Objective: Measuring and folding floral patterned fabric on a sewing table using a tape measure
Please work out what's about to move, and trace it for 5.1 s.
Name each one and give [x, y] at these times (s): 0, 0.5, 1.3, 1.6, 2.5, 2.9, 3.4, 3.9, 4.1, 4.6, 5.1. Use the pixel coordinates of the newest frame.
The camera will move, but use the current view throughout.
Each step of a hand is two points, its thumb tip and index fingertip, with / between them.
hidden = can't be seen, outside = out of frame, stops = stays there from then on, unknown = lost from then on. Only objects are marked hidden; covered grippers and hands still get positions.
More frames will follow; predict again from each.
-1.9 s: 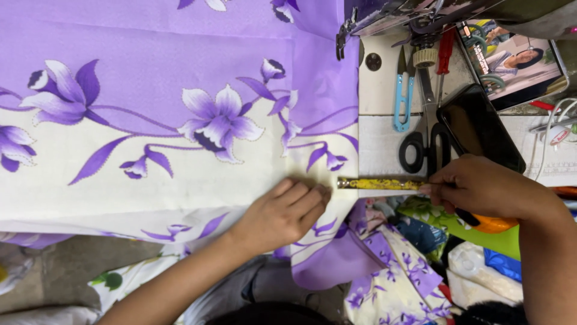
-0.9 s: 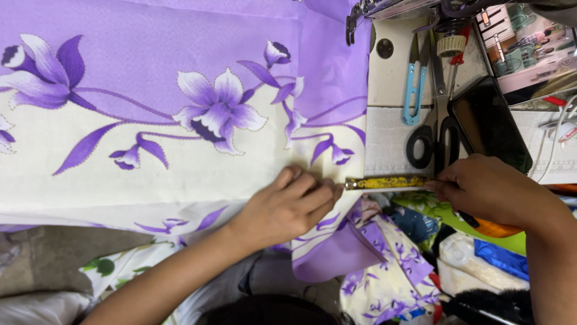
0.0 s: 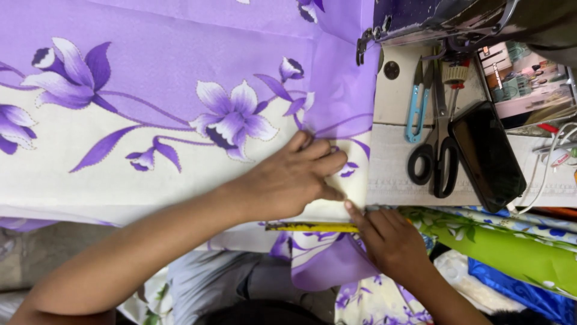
purple and cream floral fabric: [189, 122] [152, 103] [159, 90] [151, 90] outside outside [126, 4] [158, 76] [150, 92] [112, 132] [169, 119]
orange tape measure with yellow blade: [343, 228] [334, 218] [337, 196] [339, 184] [342, 136] [343, 114] [335, 107] [311, 262] [300, 289] [386, 262] [347, 281]
left hand: [316, 187]/[348, 197] [337, 38]/[344, 18] outside/[353, 10] outside outside outside outside [58, 80]/outside [62, 20]/outside [264, 206]/[258, 157] [151, 138]/[95, 79]
right hand: [359, 225]/[349, 202] [350, 222]/[344, 197] [352, 203]/[345, 178] [356, 190]/[344, 164] [352, 152]/[354, 115] [357, 132]/[356, 93] [372, 129]/[353, 101] [314, 269]/[309, 273] [305, 295]/[305, 305] [383, 263]/[369, 270] [345, 288]/[353, 304]

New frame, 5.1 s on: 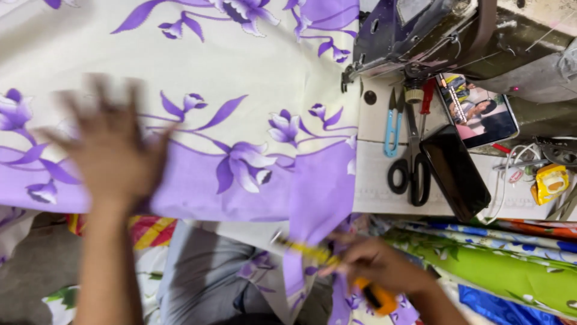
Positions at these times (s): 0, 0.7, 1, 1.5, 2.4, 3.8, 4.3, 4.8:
purple and cream floral fabric: [189, 113] [179, 69] [199, 76] [202, 91] [174, 143] [191, 137] [172, 143] [183, 142]
orange tape measure with yellow blade: [338, 264] [305, 245] [300, 229] [329, 251] [367, 205] [334, 275] [350, 199] [345, 202]
left hand: [175, 125]/[133, 78] [297, 3]/outside [326, 42]/[322, 10] [333, 200]/[332, 155] [327, 269]/[308, 246] [319, 223]/[305, 188] [294, 216]/[279, 219] [292, 216]/[278, 221]
right hand: [337, 270]/[344, 284] [303, 246]/[289, 239] [299, 230]/[288, 224] [325, 250]/[327, 269] [375, 213]/[379, 225] [340, 277]/[343, 289] [359, 204]/[369, 222] [353, 208]/[371, 228]

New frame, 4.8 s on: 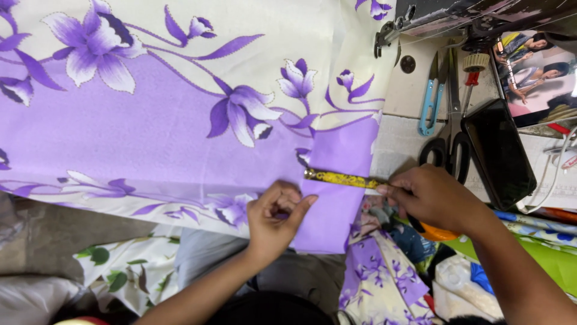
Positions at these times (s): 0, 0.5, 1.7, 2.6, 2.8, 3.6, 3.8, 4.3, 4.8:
purple and cream floral fabric: [194, 113] [197, 111] [204, 109] [198, 119] [187, 122] [193, 126] stops
orange tape measure with yellow blade: [371, 184] [371, 199] [339, 234] [352, 225] [367, 217] [375, 177] [377, 178] [373, 180] [372, 180]
left hand: [313, 198]/[298, 204] [306, 195]/[291, 204] [330, 251]/[313, 216] [319, 215]/[303, 201] [307, 206]/[306, 195] [311, 204]/[314, 190] stops
right hand: [380, 191]/[399, 213] [376, 211]/[364, 220] [335, 239]/[328, 237] [349, 230]/[355, 245] [374, 227]/[362, 233] [381, 187]/[392, 203] [383, 187]/[393, 204] [389, 193]/[398, 209] [382, 191]/[395, 211]

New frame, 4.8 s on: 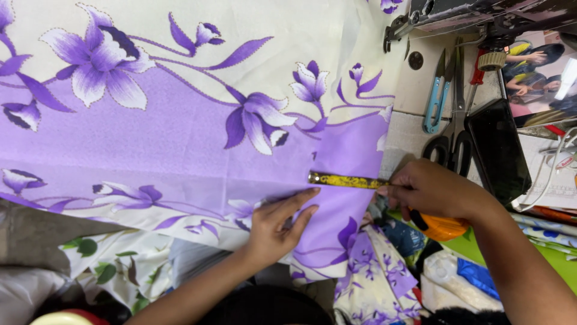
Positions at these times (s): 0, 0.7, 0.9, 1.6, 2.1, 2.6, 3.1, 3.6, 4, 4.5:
purple and cream floral fabric: [198, 126] [205, 116] [215, 106] [243, 107] [238, 110] [241, 115] [240, 119] [246, 119] [243, 119] [236, 115]
orange tape measure with yellow blade: [374, 183] [382, 199] [381, 200] [379, 198] [379, 199] [430, 201] [423, 196] [418, 198] [417, 197] [426, 210]
left hand: [314, 207]/[315, 191] [315, 207]/[315, 192] [317, 214]/[321, 195] [372, 202]/[365, 199] [359, 196]/[356, 187] [344, 184]/[364, 184] [355, 185]/[368, 183] [359, 186]/[361, 188] [358, 185]/[361, 188] [352, 184]/[358, 185]
right hand: [383, 195]/[396, 214] [385, 207]/[392, 221] [380, 207]/[375, 215] [379, 207]/[361, 205] [379, 207]/[362, 207] [436, 214]/[416, 215] [436, 203]/[426, 217] [424, 204]/[428, 223] [424, 203]/[431, 223] [456, 218]/[434, 225]

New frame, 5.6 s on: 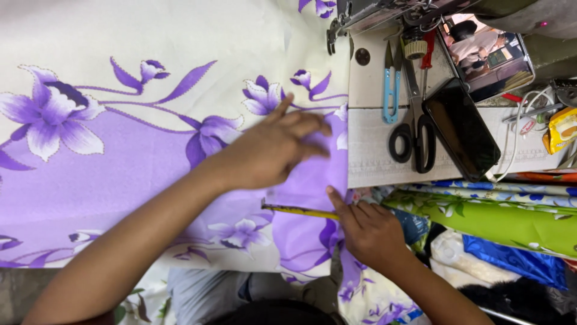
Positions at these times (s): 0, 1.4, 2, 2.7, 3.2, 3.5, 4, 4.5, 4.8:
purple and cream floral fabric: [171, 135] [145, 102] [159, 76] [167, 35] [170, 18] [167, 12] [158, 2] [198, 40] [221, 60]
orange tape measure with yellow blade: [325, 214] [329, 190] [334, 179] [335, 145] [334, 122] [337, 99] [336, 83] [390, 119] [417, 122]
left hand: [295, 155]/[327, 161] [321, 0]/outside outside outside outside outside outside unknown
right hand: [354, 209]/[331, 189] [358, 203]/[331, 174] [356, 194]/[338, 161] [357, 162]/[338, 126] [359, 141]/[340, 100] [359, 122]/[341, 78] [354, 104]/[338, 65] [408, 129]/[401, 120] [459, 89]/[450, 101]

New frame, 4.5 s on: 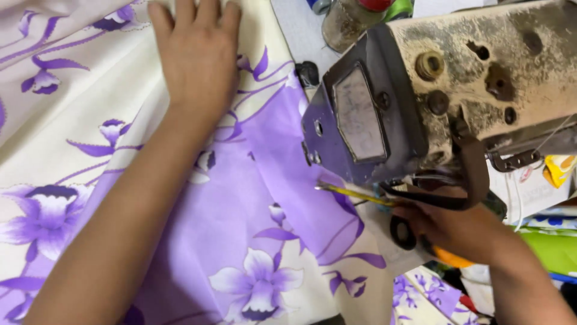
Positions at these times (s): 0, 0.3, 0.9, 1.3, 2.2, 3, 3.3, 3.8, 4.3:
purple and cream floral fabric: [176, 175] [202, 188] [78, 201] [81, 203] [93, 224] [174, 196] [179, 185] [174, 221] [159, 321]
orange tape measure with yellow blade: [383, 201] [412, 198] [294, 77] [288, 79] [291, 75] [428, 175] [458, 287] outside outside
right hand: [404, 210]/[395, 201] [445, 162]/[439, 174] [309, 84]/[323, 93] [303, 82]/[317, 90] [293, 79]/[321, 88] [414, 145]/[417, 150] [451, 279]/[442, 286] outside outside

